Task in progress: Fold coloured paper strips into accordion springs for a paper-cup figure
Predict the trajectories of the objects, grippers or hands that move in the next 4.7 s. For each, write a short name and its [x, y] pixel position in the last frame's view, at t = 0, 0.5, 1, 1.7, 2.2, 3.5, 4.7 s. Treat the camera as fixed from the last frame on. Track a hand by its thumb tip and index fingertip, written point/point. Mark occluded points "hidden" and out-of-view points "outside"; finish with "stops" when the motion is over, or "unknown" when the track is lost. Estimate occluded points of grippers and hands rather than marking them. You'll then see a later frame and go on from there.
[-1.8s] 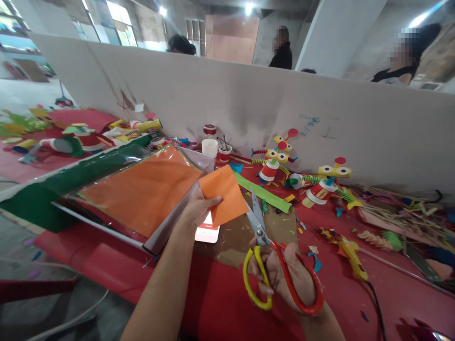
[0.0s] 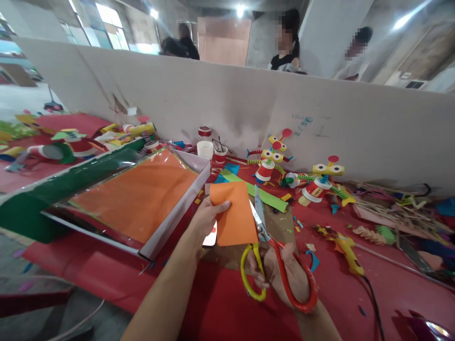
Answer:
scissors with red and yellow handles: [269, 253] [282, 246] [291, 265] [330, 276] [335, 284] stops
long orange paper strip: [234, 213] [234, 210] [227, 201] [238, 204] [247, 227] [254, 279] [231, 313]
wide orange paper sheet: hidden hidden hidden hidden [221, 238] [168, 188] [168, 188]
left hand: [232, 202]/[231, 197] [233, 205]/[232, 199] [229, 201]/[225, 190] [238, 210]/[235, 193] [231, 200]/[238, 201] [210, 293]/[218, 279] [166, 318]/[185, 314]
right hand: [290, 242]/[251, 254] [306, 237]/[263, 242] [282, 267]/[280, 250] [296, 259]/[299, 241] [259, 224]/[259, 216] [257, 310]/[245, 286] outside

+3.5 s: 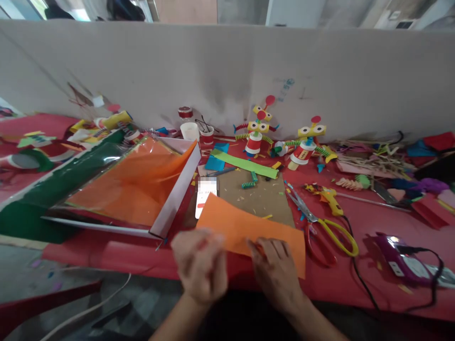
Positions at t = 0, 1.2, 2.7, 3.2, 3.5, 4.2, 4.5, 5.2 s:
long orange paper strip: [252, 234] [237, 262] [240, 252] [237, 252] [237, 251] [249, 249] [254, 231] [226, 175]
left hand: [215, 246]/[218, 233] [186, 276]/[200, 270] [197, 250]/[195, 239] [233, 295]/[237, 261] [212, 290]/[213, 258] [217, 253]/[215, 251] [249, 260]/[249, 244] [240, 192]/[235, 183]
right hand: [257, 255]/[245, 240] [289, 277]/[281, 275] [281, 248]/[283, 237] [249, 290]/[244, 255] [265, 289]/[271, 255] [288, 266]/[290, 243] [259, 242]/[255, 233] [264, 219]/[261, 208]

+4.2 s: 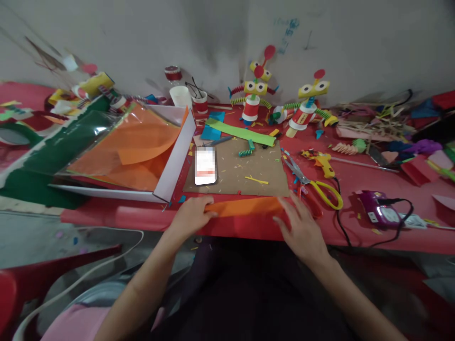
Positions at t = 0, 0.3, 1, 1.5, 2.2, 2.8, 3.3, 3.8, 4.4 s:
scissors with red and yellow handles: [309, 185] [309, 185] [309, 185] [309, 185] [303, 183] [298, 173] [255, 181] [255, 179] [255, 176]
long orange paper strip: [244, 207] [248, 190] [219, 139] [214, 131] [222, 140] [215, 137] [208, 135] [214, 137] [215, 137]
left hand: [215, 211]/[213, 210] [243, 212]/[243, 201] [234, 155]/[230, 147] [224, 138]/[220, 133] [231, 146]/[224, 134] [222, 140]/[215, 131] [218, 141]/[203, 127] [220, 141]/[209, 131] [227, 142]/[214, 131]
right hand: [278, 217]/[281, 200] [252, 198]/[249, 192] [257, 179]/[255, 171] [274, 183]/[272, 183] [310, 200]/[310, 179] [289, 182]/[291, 166] [249, 179]/[238, 180] unknown

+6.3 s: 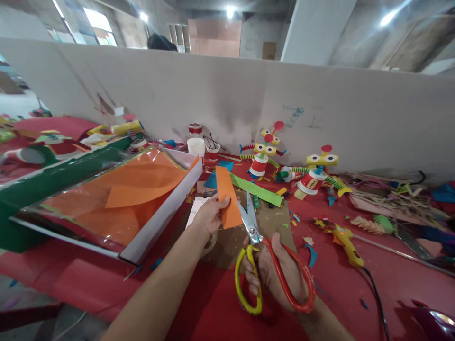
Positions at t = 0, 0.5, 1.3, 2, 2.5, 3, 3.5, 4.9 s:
long orange paper strip: [227, 197] [225, 193] [229, 199] [233, 209] [235, 208] [229, 211] [237, 220] [237, 236]
left hand: [233, 199]/[233, 194] [228, 193]/[231, 194] [233, 198]/[231, 194] [230, 194]/[233, 193] [239, 200]/[236, 194] [228, 191]/[233, 192] [238, 198]/[241, 199] [233, 196]/[236, 195]
right hand: [272, 231]/[246, 240] [269, 235]/[242, 244] [271, 239]/[245, 254] [273, 239]/[243, 265] [273, 237]/[243, 250] [271, 240]/[240, 257] [273, 237]/[243, 239] [269, 238]/[243, 243]

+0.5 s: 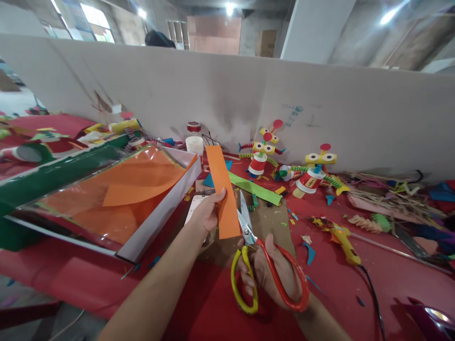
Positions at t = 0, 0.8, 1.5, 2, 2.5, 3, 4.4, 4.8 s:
long orange paper strip: [223, 191] [227, 198] [231, 207] [233, 207] [227, 210] [235, 218] [235, 235] [244, 248]
left hand: [227, 192]/[230, 192] [231, 196]/[230, 193] [228, 192]/[231, 192] [237, 199]/[235, 192] [226, 190]/[231, 191] [236, 197]/[240, 198] [231, 195]/[234, 194] [238, 200]/[238, 203]
right hand: [267, 233]/[240, 243] [269, 238]/[243, 252] [271, 238]/[241, 263] [271, 236]/[240, 249] [268, 239]/[238, 256] [271, 235]/[241, 238] [267, 237]/[241, 242] [265, 237]/[241, 238]

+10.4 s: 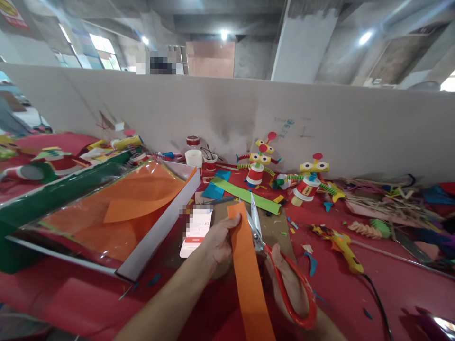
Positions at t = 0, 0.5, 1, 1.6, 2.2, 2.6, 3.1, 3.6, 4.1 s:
scissors with red and yellow handles: [270, 258] [267, 260] [279, 254] [289, 256] [317, 291] [332, 290] [325, 286] stops
long orange paper strip: [247, 269] [242, 270] [238, 271] [229, 259] [198, 186] [209, 188] [246, 150] [238, 184] [241, 194]
left hand: [242, 216]/[244, 221] [242, 215]/[249, 224] [248, 216]/[251, 222] [225, 209]/[221, 203] [184, 186]/[180, 183] [191, 184]/[192, 184] [232, 138]/[229, 146] [213, 168]/[216, 170] [219, 175]/[219, 175]
right hand: [267, 242]/[252, 241] [252, 256]/[245, 253] [282, 239]/[271, 266] [285, 260]/[282, 244] [319, 297]/[314, 276] [332, 294]/[327, 275] [333, 300]/[325, 277] [331, 303]/[326, 280] [331, 304]/[327, 281]

